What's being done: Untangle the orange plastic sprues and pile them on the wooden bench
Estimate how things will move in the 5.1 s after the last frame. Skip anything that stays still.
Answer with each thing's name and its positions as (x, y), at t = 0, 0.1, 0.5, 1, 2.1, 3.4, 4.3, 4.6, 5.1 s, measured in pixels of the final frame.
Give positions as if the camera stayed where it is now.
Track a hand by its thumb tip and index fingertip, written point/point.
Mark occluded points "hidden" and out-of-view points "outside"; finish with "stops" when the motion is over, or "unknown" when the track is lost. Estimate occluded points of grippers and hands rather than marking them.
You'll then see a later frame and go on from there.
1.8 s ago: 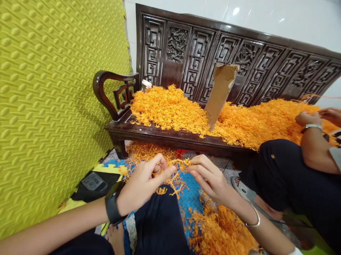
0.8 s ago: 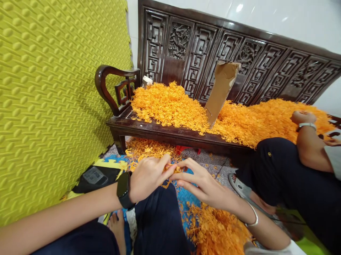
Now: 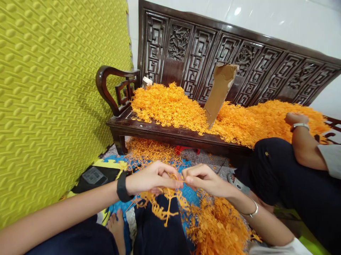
tangled bunch of orange plastic sprues: (165, 201) (165, 205) (162, 226) (158, 228) (158, 178) (153, 182) (155, 178) (157, 177) (157, 176)
left hand: (184, 185)/(181, 189) (184, 184)/(181, 191) (182, 208)/(172, 218) (180, 223)/(166, 230) (168, 155)/(165, 167) (165, 172)/(153, 179) (165, 166)/(162, 165) (162, 160)/(159, 160) (167, 163)/(160, 171)
right hand: (185, 179)/(197, 190) (186, 179)/(198, 191) (189, 204)/(198, 215) (216, 213)/(234, 225) (182, 169)/(175, 165) (172, 177)/(173, 178) (170, 178)/(171, 180) (170, 170)/(174, 171) (175, 173)/(176, 170)

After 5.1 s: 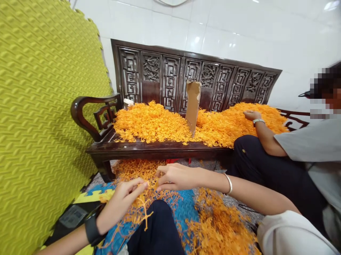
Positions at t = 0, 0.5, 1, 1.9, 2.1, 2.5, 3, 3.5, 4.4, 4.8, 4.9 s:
tangled bunch of orange plastic sprues: (141, 200) (145, 203) (140, 215) (141, 229) (138, 239) (141, 249) (126, 227) (136, 199) (138, 211) (133, 239) (132, 239)
left hand: (149, 184)/(144, 195) (152, 185)/(142, 199) (153, 193)/(144, 209) (158, 188)/(154, 199) (160, 202)/(154, 212) (170, 222)/(161, 237) (144, 189)/(141, 202) (140, 174)/(145, 165) (153, 181)/(152, 172) (160, 196)/(153, 206) (154, 192)/(144, 203)
right hand: (158, 193)/(161, 189) (158, 198)/(158, 198) (159, 204)/(162, 203) (169, 199)/(170, 208) (174, 208)/(182, 220) (188, 227)/(195, 243) (203, 177)/(195, 174) (172, 127)/(170, 127) (157, 184)/(156, 186) (168, 214)/(169, 221) (177, 216)/(180, 224)

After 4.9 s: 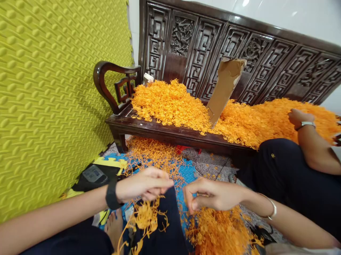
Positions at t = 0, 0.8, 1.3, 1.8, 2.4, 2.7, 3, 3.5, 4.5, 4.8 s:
tangled bunch of orange plastic sprues: (146, 215) (165, 178) (174, 176) (173, 181) (171, 184) (168, 183) (167, 178) (171, 177) (159, 220) (159, 224)
left hand: (172, 177)/(160, 185) (173, 158)/(175, 145) (179, 157)/(174, 137) (182, 157)/(177, 157) (182, 160)/(176, 165) (177, 158)/(175, 165) (174, 156)/(172, 160) (180, 157)/(174, 158) (189, 225)/(179, 223) (185, 221)/(176, 223)
right hand: (193, 207)/(194, 215) (186, 136)/(180, 134) (183, 164)/(180, 161) (190, 160)/(196, 156) (180, 174)/(174, 169) (177, 173)/(174, 169) (177, 174)/(173, 169) (182, 173)/(177, 168) (199, 238)/(210, 238) (208, 239)/(220, 239)

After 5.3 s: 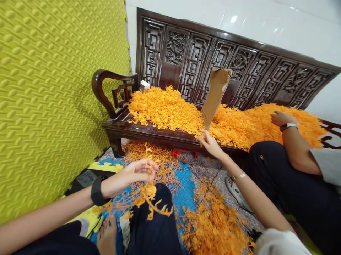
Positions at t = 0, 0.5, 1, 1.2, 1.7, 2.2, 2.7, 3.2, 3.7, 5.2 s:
tangled bunch of orange plastic sprues: (148, 190) (154, 174) (156, 167) (155, 177) (148, 201) (143, 204) (145, 216) (156, 232) (166, 234) (163, 179)
left hand: (155, 176)/(157, 170) (157, 170)/(156, 158) (166, 179)/(164, 153) (164, 178)/(160, 174) (168, 194)/(154, 198) (167, 195)/(160, 196) (166, 214)/(150, 209) (163, 239)/(150, 232) (160, 245)/(147, 237) (168, 165)/(171, 156)
right hand: (199, 137)/(198, 130) (173, 150)/(169, 149) (161, 174)/(164, 167) (164, 177)/(171, 174) (171, 193)/(170, 187) (167, 205)/(166, 200) (172, 222)/(181, 223) (183, 251)/(195, 248) (197, 253)/(212, 247) (171, 177)/(169, 171)

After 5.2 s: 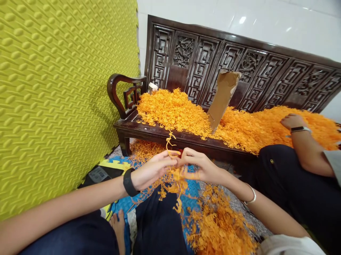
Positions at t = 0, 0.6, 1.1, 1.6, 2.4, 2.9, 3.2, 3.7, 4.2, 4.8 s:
tangled bunch of orange plastic sprues: (174, 177) (175, 191) (170, 199) (163, 201) (160, 202) (161, 186) (159, 175) (163, 178) (167, 194) (158, 200)
left hand: (179, 164)/(181, 155) (180, 193)/(181, 172) (176, 187)/(181, 176) (174, 189)/(176, 178) (170, 180)/(169, 167) (171, 166)/(169, 161) (165, 156)/(163, 155) (173, 167)/(170, 164) (178, 181)/(173, 184) (171, 186)/(164, 190)
right hand: (181, 175)/(178, 170) (183, 178)/(187, 179) (183, 180)/(183, 174) (184, 183)/(188, 170) (186, 172)/(192, 162) (199, 118)/(201, 119) (189, 124)/(189, 127) (169, 167)/(173, 164) (184, 170)/(180, 172) (210, 155)/(206, 164)

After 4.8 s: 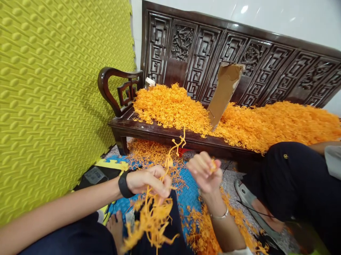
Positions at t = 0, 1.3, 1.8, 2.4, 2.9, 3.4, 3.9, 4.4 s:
tangled bunch of orange plastic sprues: (153, 212) (160, 201) (168, 229) (153, 234) (142, 229) (147, 205) (185, 217) (179, 236)
left hand: (168, 195)/(161, 199) (169, 208)/(163, 197) (173, 218)/(167, 214) (156, 229)/(149, 231) (146, 215)/(140, 220) (155, 180)/(153, 184) (200, 201)/(191, 205) (196, 224)/(186, 231)
right hand: (213, 158)/(208, 168) (178, 192)/(180, 186) (193, 212)/(194, 208) (220, 243)/(219, 238) (193, 142)/(199, 129) (180, 198)/(177, 197) (210, 218)/(215, 199) (218, 204)/(212, 202)

